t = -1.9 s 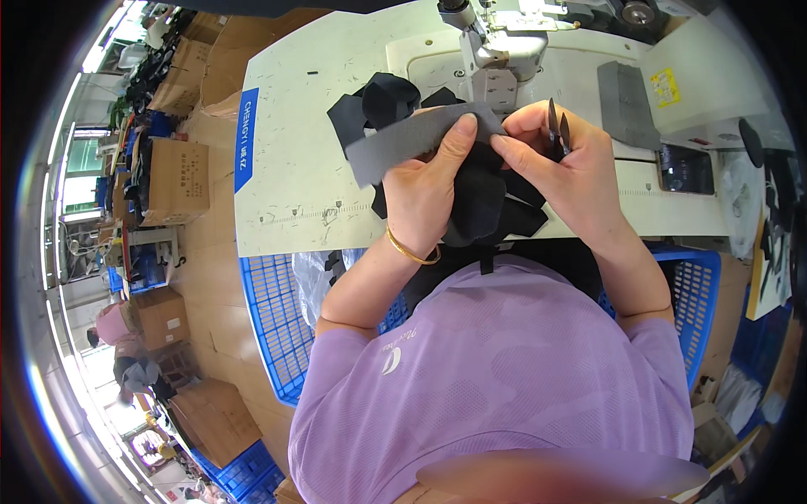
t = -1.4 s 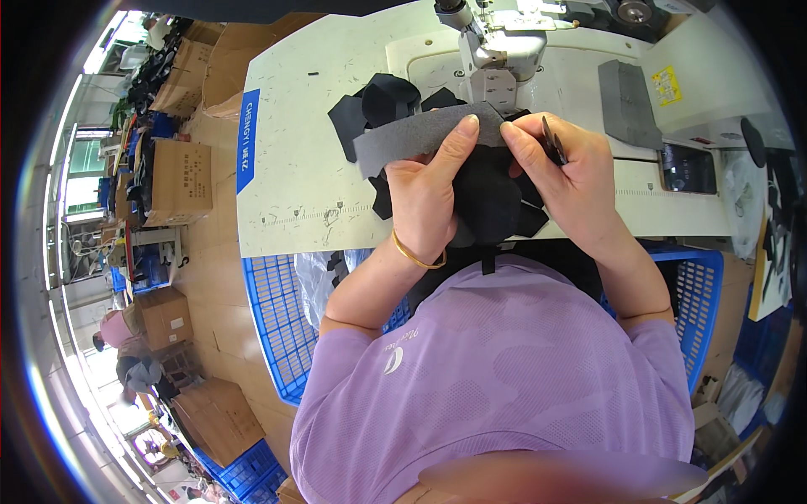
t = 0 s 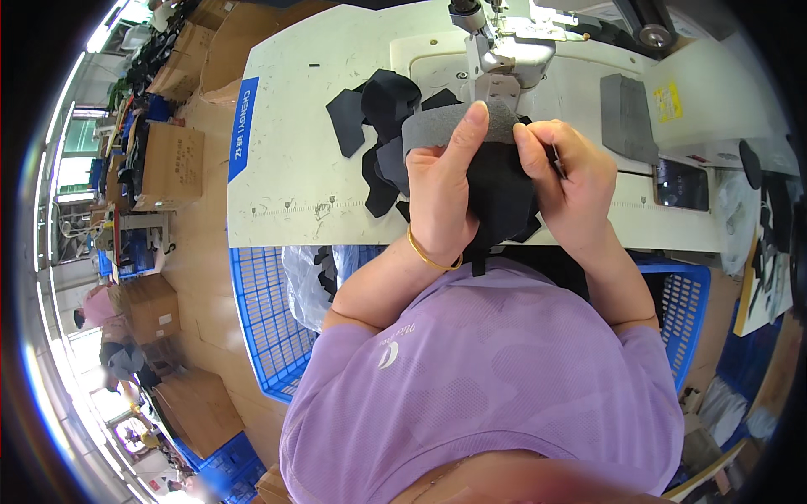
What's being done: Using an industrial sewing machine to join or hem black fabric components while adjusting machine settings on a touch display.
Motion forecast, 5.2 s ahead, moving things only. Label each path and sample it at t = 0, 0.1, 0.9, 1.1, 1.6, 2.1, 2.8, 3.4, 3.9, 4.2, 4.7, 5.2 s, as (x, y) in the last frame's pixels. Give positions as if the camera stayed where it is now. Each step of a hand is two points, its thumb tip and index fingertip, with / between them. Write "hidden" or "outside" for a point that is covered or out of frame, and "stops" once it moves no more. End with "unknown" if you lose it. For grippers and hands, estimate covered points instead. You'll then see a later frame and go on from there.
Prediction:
black thread snips: (556, 161) (554, 162) (557, 167) (581, 161) (554, 159) (558, 139) (554, 92) (557, 94) (559, 96) (554, 86) (553, 85) (546, 95)
grey fabric strip: (454, 125) (441, 128) (448, 133) (443, 125) (433, 122) (422, 98) (422, 35) (418, 33) (426, 29) (423, 27) (419, 19) (426, 11)
black fabric piece: (499, 189) (499, 188) (509, 187) (502, 178) (493, 174) (476, 150) (460, 104) (460, 102) (446, 103) (447, 102) (441, 90) (437, 59)
left hand: (480, 113)/(487, 108) (483, 113)/(490, 109) (491, 115)/(503, 122) (484, 109)/(492, 110) (477, 104)/(478, 101) (472, 86)/(475, 87) (475, 42)/(473, 49) (475, 43)/(473, 41) (480, 55)/(481, 47) (478, 56)/(478, 43) (472, 44)/(475, 33) (468, 25)/(478, 11)
right hand: (512, 139)/(528, 140) (509, 141)/(527, 141) (515, 141)/(536, 142) (531, 133)/(534, 140) (513, 140)/(526, 140) (509, 122)/(509, 129) (508, 75)/(499, 97) unknown

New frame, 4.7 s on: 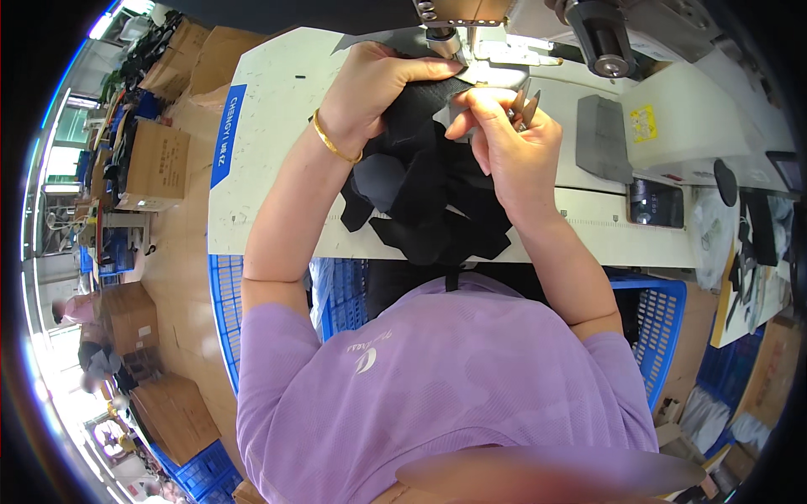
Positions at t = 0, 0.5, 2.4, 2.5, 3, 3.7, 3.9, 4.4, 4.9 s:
black thread snips: (525, 108) (517, 118) (503, 127) (503, 191) (512, 160) (506, 147) (529, 147) (483, 163) (487, 140)
grey fabric strip: (400, 40) (408, 32) (400, 131) (403, 137) (414, 138) (411, 136) (340, 139) (281, 195) (276, 244)
black fabric piece: (416, 111) (415, 80) (427, 199) (425, 206) (447, 214) (441, 215) (365, 196) (294, 222) (287, 240)
black fabric piece: hidden hidden hidden hidden hidden hidden hidden (427, 186) (411, 172)
left hand: (449, 66)/(453, 55) (447, 48)/(459, 33) (432, 142)/(436, 136) (437, 152)/(442, 146) (469, 188)/(472, 169) (465, 186)/(466, 181) (350, 160)/(357, 140) (273, 202)/(267, 207) (326, 187)/(290, 169)
right hand: (477, 96)/(464, 111) (469, 109)/(459, 121) (474, 163)/(488, 139) (453, 196)/(469, 147) (476, 151)/(486, 152) (471, 160)/(475, 158) (501, 151)/(491, 155) (474, 167)/(474, 151) (467, 138)/(475, 130)

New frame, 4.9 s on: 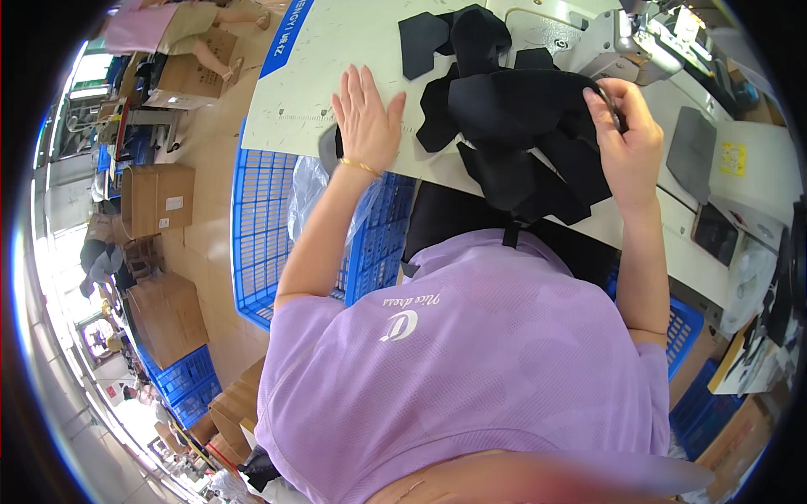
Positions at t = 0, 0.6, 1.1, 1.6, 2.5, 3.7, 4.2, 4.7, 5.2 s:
black thread snips: (610, 106) (641, 162) (679, 105) (716, 178) (657, 156) (648, 172) (652, 175) (653, 106) (663, 90)
grey fabric strip: (327, 147) (365, 77) stops
black fabric piece: (340, 145) (391, 69) stops
grey fabric strip: hidden hidden (683, 147) (600, 127) (538, 90) (546, 92) (549, 99) (553, 0) outside
black fabric piece: (523, 106) (572, 152) (582, 162) (570, 155) (579, 164) (589, 167) (590, 174) (560, 84) (572, 60)
left hand: (402, 97)/(363, 69) (578, 130)/(577, 113) (595, 132)/(594, 126) (587, 102)/(584, 97) (593, 97)/(593, 104) (603, 98)/(603, 104) (599, 104)/(603, 102) (589, 34)/(583, 42) (607, 20)/(609, 12)
right hand: (591, 95)/(600, 91) (607, 144)/(607, 125) (685, 115)/(687, 103) (680, 161)/(670, 144) (616, 125)/(614, 127) (616, 136)/(615, 145) (625, 137)/(621, 146) (620, 74)/(600, 86) (631, 61)/(608, 81)

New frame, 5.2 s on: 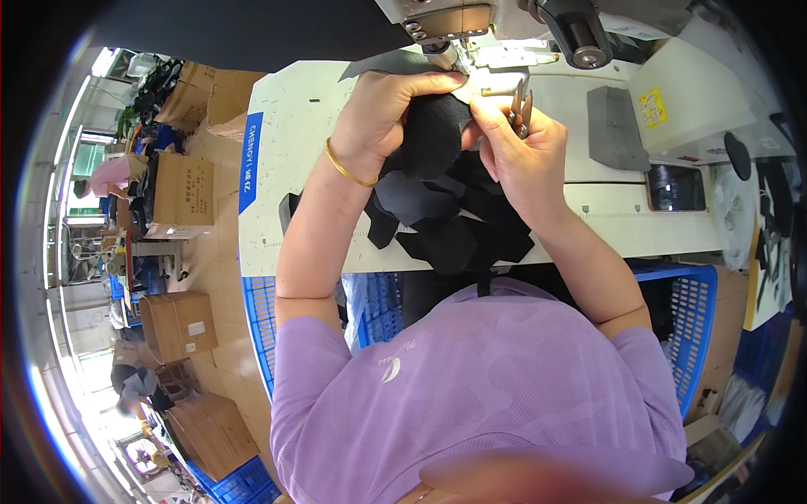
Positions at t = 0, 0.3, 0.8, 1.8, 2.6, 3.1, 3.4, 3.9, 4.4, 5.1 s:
black thread snips: (522, 108) (519, 107) (518, 103) (521, 102) (510, 100) (511, 99) (512, 101) (527, 171) (473, 164) (445, 179)
grey fabric strip: (401, 63) (398, 60) (397, 59) (398, 62) (431, 47) (345, 55) (345, 53) (358, 76) (385, 162) (362, 184)
black fabric piece: (434, 136) (430, 132) (431, 132) (432, 134) (421, 98) (422, 94) (425, 93) (396, 120) (437, 205) (381, 222)
left hand: (451, 78)/(455, 65) (453, 77)/(455, 63) (449, 76)/(453, 66) (453, 81)/(462, 77) (445, 57)/(466, 51) (444, 62)/(468, 57) (439, 55)/(456, 52) (407, 98)/(409, 85) (438, 152)/(429, 148) (377, 179)/(402, 182)
right hand: (480, 104)/(472, 134) (475, 101)/(467, 135) (477, 99)/(469, 132) (482, 101)/(470, 128) (467, 100)/(452, 109) (467, 101)/(451, 106) (471, 106)/(459, 115) (489, 150)/(475, 168) (468, 171)/(488, 164) (444, 199)/(450, 169)

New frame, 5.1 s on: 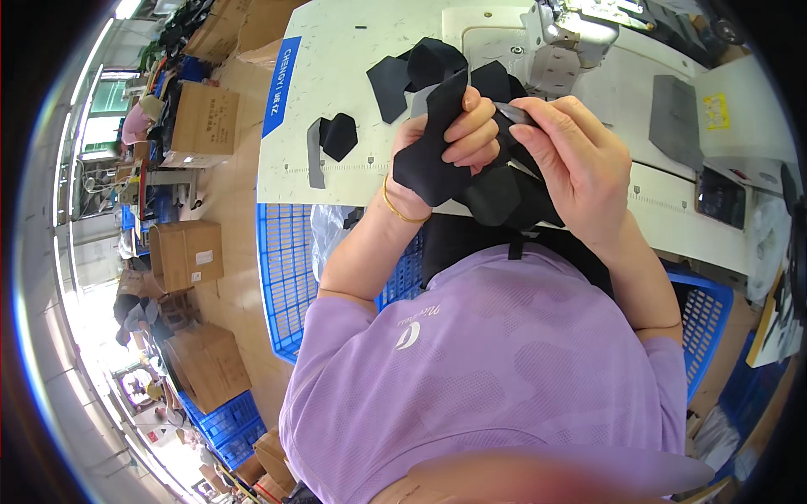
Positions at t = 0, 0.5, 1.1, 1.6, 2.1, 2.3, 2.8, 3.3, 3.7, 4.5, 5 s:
black thread snips: (514, 115) (500, 109) (488, 114) (516, 112) (511, 142) (484, 159) (523, 185) (557, 224) (733, 174) (717, 177) (654, 148)
grey fabric strip: (421, 101) (413, 116) (404, 130) (307, 123) (317, 126) stops
black fabric piece: (432, 149) (371, 176) (420, 183) (341, 140) stops
pile of black fabric pieces: (485, 170) (485, 170) (485, 170) (485, 170) (452, 115) (457, 105) (464, 106) (460, 121) (467, 117) (471, 125) (471, 125)
black fabric piece: hidden hidden hidden (471, 201) (471, 201) (471, 201) (474, 189) (522, 189) (679, 186) (603, 170) (534, 130)
small black fabric piece: hidden hidden hidden hidden hidden hidden hidden hidden (702, 128) (680, 129) (659, 164)
left hand: (436, 101)/(465, 109) (368, 131)/(420, 129) (426, 132)/(451, 170) (322, 133)/(317, 131) (451, 77)/(432, 67) (437, 56)/(428, 52) (444, 64)/(414, 37) (519, 133)/(507, 90) (523, 138)/(516, 98) (545, 184)/(569, 137) (519, 154)/(511, 167)
right hand: (509, 137)/(523, 105) (472, 116)/(472, 102) (465, 134)/(457, 125) (494, 128)/(483, 124) (493, 146)/(481, 142) (476, 158)/(467, 147) (511, 180)/(505, 163) (557, 216)/(550, 202) (711, 159)/(713, 148) (689, 144)/(690, 140) (625, 143)/(623, 116)

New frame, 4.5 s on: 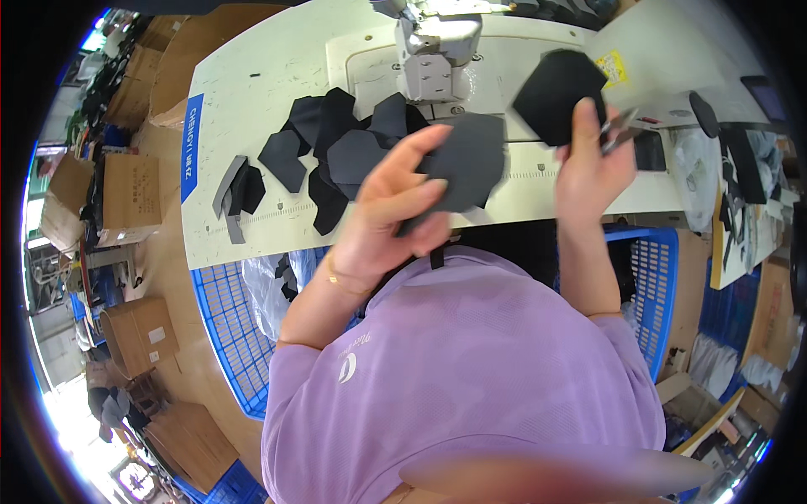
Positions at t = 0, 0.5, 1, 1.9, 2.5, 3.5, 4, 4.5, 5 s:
black thread snips: (618, 130) (544, 122) (510, 141) (592, 32) (479, 117) (484, 122) (465, 119) (474, 139) (478, 132)
black fabric piece: (464, 161) (391, 145) (420, 123) (372, 174) (427, 172) (413, 176) stops
small black fabric piece: (557, 96) (542, 135) stops
grey fabric strip: (562, 79) (562, 79) (562, 79) (566, 77) (369, 139) (362, 130) (350, 136) (360, 122) (357, 122)
left hand: (432, 190)/(451, 138) (404, 167)/(398, 183) (379, 137)/(381, 142) (378, 132)/(379, 131) (424, 143)/(420, 118) (404, 112)/(416, 121) (399, 112)/(411, 117) (403, 109)/(410, 113) (404, 106)/(411, 109)
right hand: (580, 107)/(583, 103) (511, 126)/(507, 101) (468, 153)/(476, 151) (582, 32)/(581, 27) (429, 122)/(443, 123) (438, 135)/(449, 136) (435, 129)/(437, 141) (436, 132)/(440, 145) (443, 134)/(439, 146)

